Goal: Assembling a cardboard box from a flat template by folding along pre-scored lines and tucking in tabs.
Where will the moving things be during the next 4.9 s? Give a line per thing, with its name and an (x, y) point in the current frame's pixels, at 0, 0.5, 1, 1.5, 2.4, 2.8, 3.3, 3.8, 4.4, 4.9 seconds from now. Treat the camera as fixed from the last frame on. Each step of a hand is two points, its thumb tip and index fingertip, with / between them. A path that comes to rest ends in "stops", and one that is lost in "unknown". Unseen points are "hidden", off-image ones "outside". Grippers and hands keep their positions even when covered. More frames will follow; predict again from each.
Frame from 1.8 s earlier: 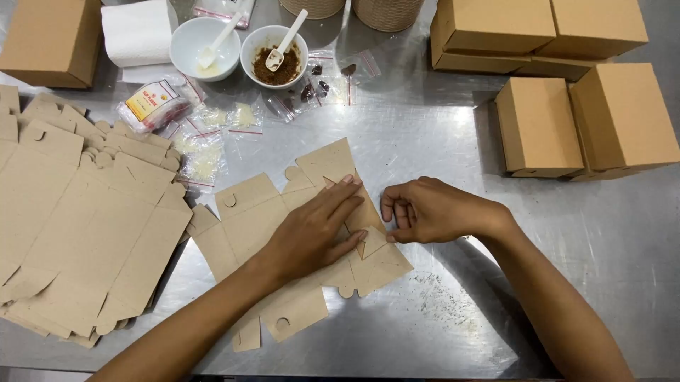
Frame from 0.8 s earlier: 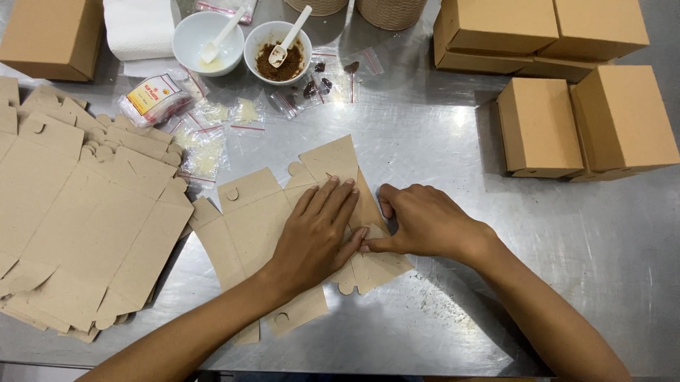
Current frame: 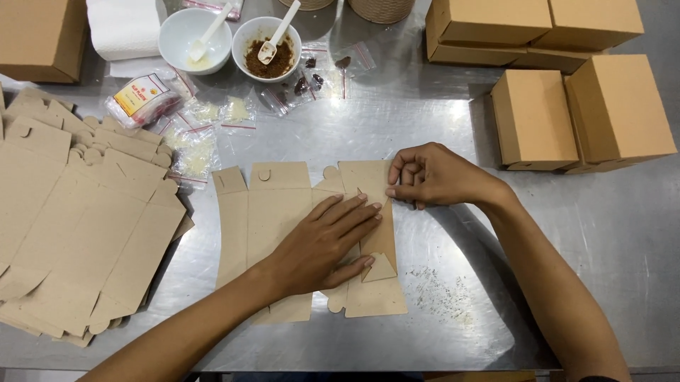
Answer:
brown cardboard box template: (308, 240) (309, 240) (309, 239) (310, 239) (316, 236) (316, 239) (323, 233) (324, 233) (314, 222) (311, 217)
left hand: (371, 260)/(379, 221) (371, 261)/(382, 228) (372, 261)/(386, 230) (380, 272)/(383, 234) (401, 319)/(384, 295) (404, 288)/(434, 286) (400, 273)/(403, 252) (376, 279)/(379, 253) (385, 290)/(395, 255) (373, 240)/(378, 240)
right hand: (391, 199)/(393, 191) (379, 194)/(393, 186) (370, 188)/(392, 186) (364, 184)/(391, 191) (393, 160)/(387, 180) (391, 193)/(387, 151) (413, 195)/(397, 187) (421, 195)/(410, 188) (446, 212)/(432, 196) (433, 271)/(410, 239)

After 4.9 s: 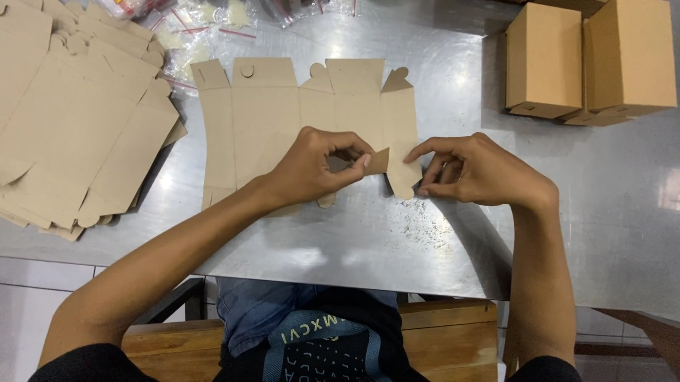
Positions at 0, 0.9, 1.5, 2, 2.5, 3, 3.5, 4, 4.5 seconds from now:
brown cardboard box template: (309, 132) (301, 125) (296, 122) (296, 122) (292, 122) (295, 124) (315, 143) (323, 144) (342, 144)
left hand: (369, 158)/(375, 160) (371, 156)/(376, 147) (367, 145)/(373, 134) (370, 152)/(375, 139) (372, 153)/(376, 139) (375, 164)/(380, 152) (381, 211)/(394, 209) (377, 149)/(392, 113) (387, 107)/(403, 98)
right hand: (425, 196)/(405, 165) (389, 160)/(394, 162) (397, 151)/(402, 140) (393, 148)/(397, 148) (388, 147)/(389, 148) (410, 132)/(407, 125) (424, 116)/(428, 91) (431, 120)/(427, 110) (446, 121)/(446, 123)

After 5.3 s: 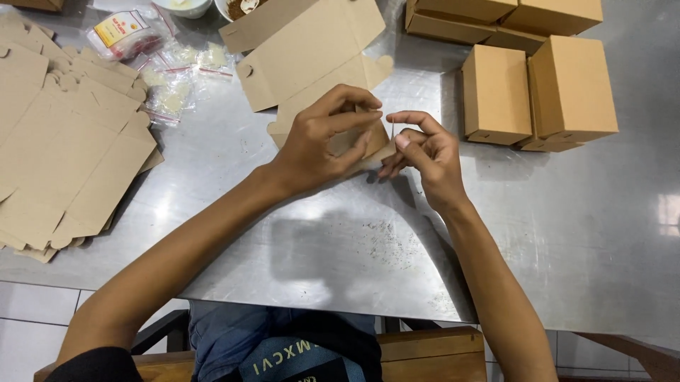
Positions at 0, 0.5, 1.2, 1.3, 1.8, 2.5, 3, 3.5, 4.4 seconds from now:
brown cardboard box template: (319, 83) (352, 89) (374, 88) (377, 90) (377, 85) (354, 88) (349, 88) (334, 85) (303, 118)
left hand: (372, 133)/(386, 121) (359, 149)/(359, 130) (363, 154)/(365, 144) (363, 155)/(366, 144) (366, 146)/(365, 132) (368, 151)/(365, 134) (375, 166)/(373, 154) (378, 166)/(366, 158) (373, 155)/(375, 136)
right hand: (399, 139)/(388, 117) (381, 158)/(382, 155) (384, 166)/(395, 162) (385, 166)/(396, 162) (395, 142)/(404, 136) (389, 154)/(398, 149) (393, 142)/(403, 141) (390, 150)/(393, 140) (366, 155)/(388, 103)

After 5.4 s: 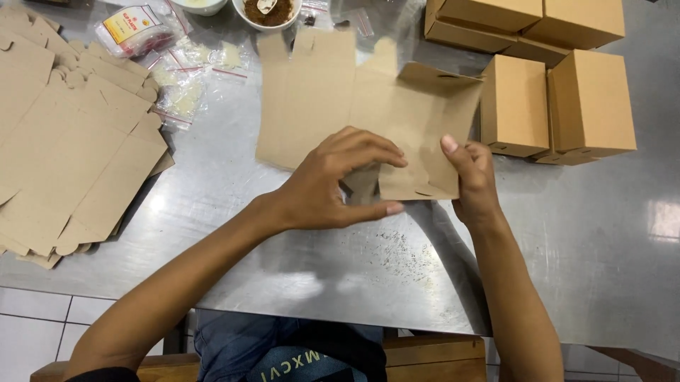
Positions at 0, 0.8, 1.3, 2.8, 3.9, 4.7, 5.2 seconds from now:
brown cardboard box template: (367, 117) (326, 153) (338, 156) (342, 153) (365, 114) (348, 126) (348, 108)
left hand: (403, 208)/(406, 164) (372, 142)/(378, 139) (382, 162)/(381, 154) (387, 178)/(384, 169) (373, 176)/(373, 183) (359, 175)/(385, 149) (378, 146)/(388, 132)
right hand: (445, 140)/(436, 159) (387, 183)/(391, 168) (400, 171)/(410, 176) (404, 156)/(409, 150) (439, 199)/(440, 114) (381, 182)/(428, 138) (406, 187)/(417, 138)

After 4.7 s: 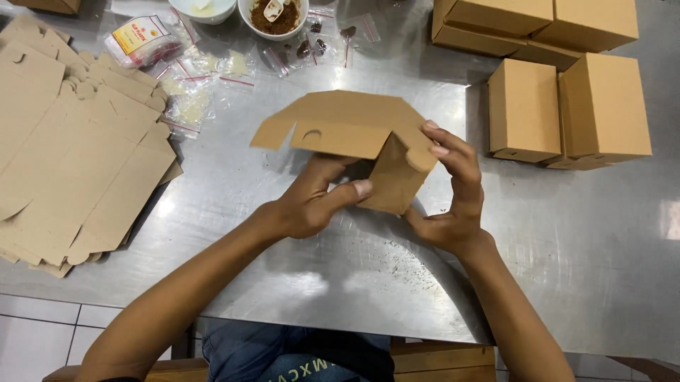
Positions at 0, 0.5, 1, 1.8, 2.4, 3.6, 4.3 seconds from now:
brown cardboard box template: (356, 136) (356, 119) (355, 129) (362, 141) (359, 138) (361, 139) (356, 135)
left hand: (367, 185)/(394, 159) (387, 157)/(396, 143) (403, 172)/(403, 155) (378, 173)/(384, 159) (318, 177)/(324, 165) stops
right hand: (389, 191)/(437, 148) (415, 198)/(426, 148) (411, 174)/(418, 167) (422, 174)/(439, 177) (417, 173)/(433, 176) (415, 171)/(426, 179) (423, 165)/(445, 139)

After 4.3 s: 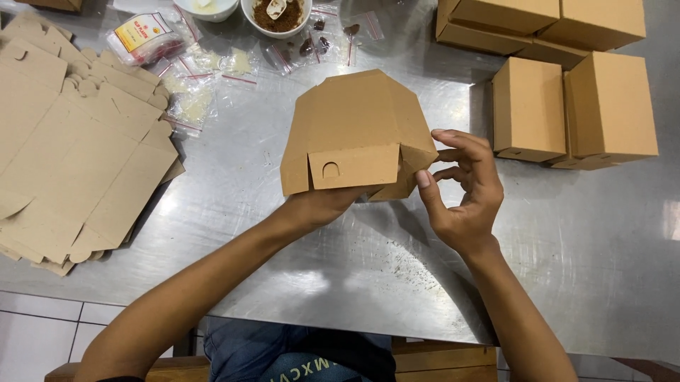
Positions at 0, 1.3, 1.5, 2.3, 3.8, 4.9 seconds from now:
left hand: (318, 183)/(327, 169) (370, 185)/(392, 171) (369, 186)/(394, 172) (387, 159)/(386, 134) (359, 180)/(374, 170) (320, 185)/(326, 175)
right hand: (423, 168)/(446, 142) (420, 165)/(425, 171) (431, 163)/(435, 172) (404, 183)/(417, 168) (421, 170)/(432, 171) (429, 172)/(427, 185)

